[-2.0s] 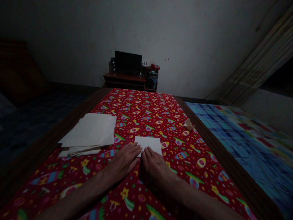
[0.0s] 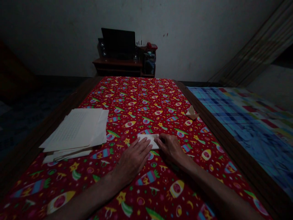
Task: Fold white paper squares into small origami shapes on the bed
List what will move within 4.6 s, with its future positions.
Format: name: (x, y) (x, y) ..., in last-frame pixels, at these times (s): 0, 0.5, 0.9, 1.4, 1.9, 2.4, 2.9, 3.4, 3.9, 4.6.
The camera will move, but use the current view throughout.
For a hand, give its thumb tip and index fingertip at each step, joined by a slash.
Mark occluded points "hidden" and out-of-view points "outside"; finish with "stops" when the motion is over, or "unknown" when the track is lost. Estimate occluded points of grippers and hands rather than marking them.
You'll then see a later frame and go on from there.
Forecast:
left hand: (148, 154)/(154, 146) (147, 156)/(154, 147) (148, 157)/(155, 148) (147, 158)/(153, 150) (143, 160)/(148, 149) (135, 159)/(141, 150) (134, 160)/(140, 150) (131, 158)/(139, 148) (134, 159)/(142, 146) (140, 161)/(139, 163)
right hand: (157, 139)/(160, 146) (157, 138)/(161, 145) (157, 138)/(160, 144) (153, 170)/(150, 150) (153, 170)/(150, 151) (159, 145)/(162, 140) (158, 143)/(159, 137) (159, 142)/(161, 146) (157, 157)/(153, 157) (154, 159)/(154, 160)

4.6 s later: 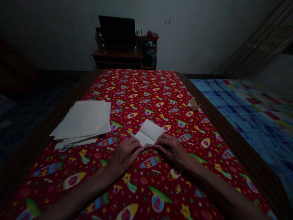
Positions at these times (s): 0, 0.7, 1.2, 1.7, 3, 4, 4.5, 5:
white origami paper: (148, 134) (149, 133) (149, 133) (150, 132) (149, 134) (151, 134) (158, 145) (156, 144)
left hand: (143, 148)/(142, 150) (142, 142)/(138, 146) (142, 143)/(139, 144) (142, 148)/(151, 142) (122, 158)/(141, 148) (139, 150)/(149, 146) (149, 155)/(154, 149) (146, 158)/(154, 150)
right hand: (156, 146)/(155, 148) (155, 142)/(158, 145) (155, 142)/(157, 144) (161, 134)/(160, 139) (158, 152)/(155, 147) (163, 133)/(161, 128) (170, 167)/(163, 158) (168, 162)/(159, 156)

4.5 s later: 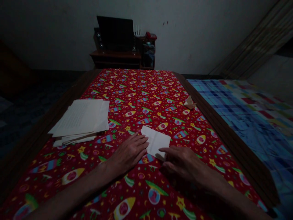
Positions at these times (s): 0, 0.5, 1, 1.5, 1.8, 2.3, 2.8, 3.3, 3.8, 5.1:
white origami paper: (154, 142) (153, 140) (150, 139) (148, 138) (148, 137) (147, 137) (147, 137) (148, 137) stops
left hand: (146, 151)/(151, 146) (143, 154)/(151, 147) (140, 152)/(147, 144) (140, 154)/(145, 147) (137, 154)/(146, 146) (136, 155)/(146, 148) (138, 154)/(147, 146) (137, 154)/(147, 146) (139, 154)/(148, 144) (140, 159)/(148, 147)
right hand: (166, 162)/(159, 154) (164, 158)/(155, 152) (155, 160)/(147, 156) (154, 144)/(154, 146) (154, 143)/(155, 146) (154, 143)/(156, 146) (154, 143)/(156, 146) (153, 143)/(156, 146) (153, 142)/(155, 144) (156, 162)/(145, 150)

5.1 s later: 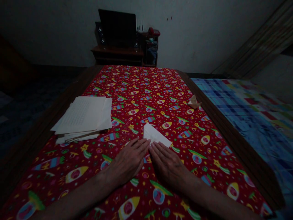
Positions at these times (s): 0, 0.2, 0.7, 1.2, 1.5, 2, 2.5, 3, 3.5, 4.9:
left hand: (144, 158)/(152, 146) (148, 155)/(155, 144) (149, 152)/(155, 141) (152, 143)/(153, 140) (150, 143)/(157, 126) (149, 139)/(147, 127) (148, 138)/(147, 126) (146, 135)/(146, 125) (146, 136)/(144, 127) (146, 136)/(146, 125)
right hand: (160, 162)/(149, 149) (163, 164)/(151, 152) (164, 162)/(154, 153) (163, 147)/(167, 141) (163, 145)/(166, 143) (157, 130)/(158, 128) (157, 134)/(157, 129) (160, 131)/(158, 129) stops

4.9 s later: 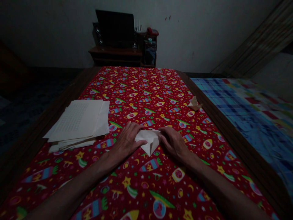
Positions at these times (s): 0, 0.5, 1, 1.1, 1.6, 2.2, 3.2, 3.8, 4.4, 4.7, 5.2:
left hand: (146, 141)/(145, 129) (145, 140)/(145, 130) (145, 137)/(143, 137) (144, 136)/(142, 138) (136, 140)/(138, 141) (144, 157)/(154, 145) (154, 162)/(157, 144) (147, 159)/(149, 143) (135, 148)/(139, 141) (142, 139)/(139, 131) (140, 140)/(134, 139)
right hand: (160, 136)/(158, 133) (153, 138)/(157, 135) (156, 138)/(155, 138) (157, 137)/(157, 139) (161, 142)/(157, 141) (161, 146)/(157, 144) (158, 162)/(154, 143) (152, 161)/(148, 145) (162, 149)/(159, 143) (159, 139)/(163, 138) (160, 139)/(163, 133)

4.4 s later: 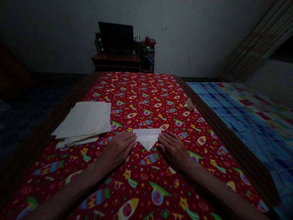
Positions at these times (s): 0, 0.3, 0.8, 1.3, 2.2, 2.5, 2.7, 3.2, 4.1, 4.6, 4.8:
white origami paper: (147, 137) (147, 137) (148, 137) (148, 129) (148, 141) (148, 139) stops
left hand: (135, 143)/(138, 138) (141, 137)/(138, 129) (139, 137)/(134, 136) (138, 128)/(136, 130) (139, 148)/(141, 147) (138, 144)/(136, 148) (138, 142)/(134, 147) (137, 139)/(133, 143) (150, 159)/(155, 144) stops
right hand: (160, 145)/(157, 140) (157, 136)/(160, 135) (158, 136)/(161, 130) (166, 131)/(164, 132) (161, 148)/(158, 147) (159, 144)/(160, 147) (160, 141)/(162, 146) (159, 140)/(164, 145) (159, 139)/(164, 145) (157, 156)/(150, 146) (156, 165)/(152, 145)

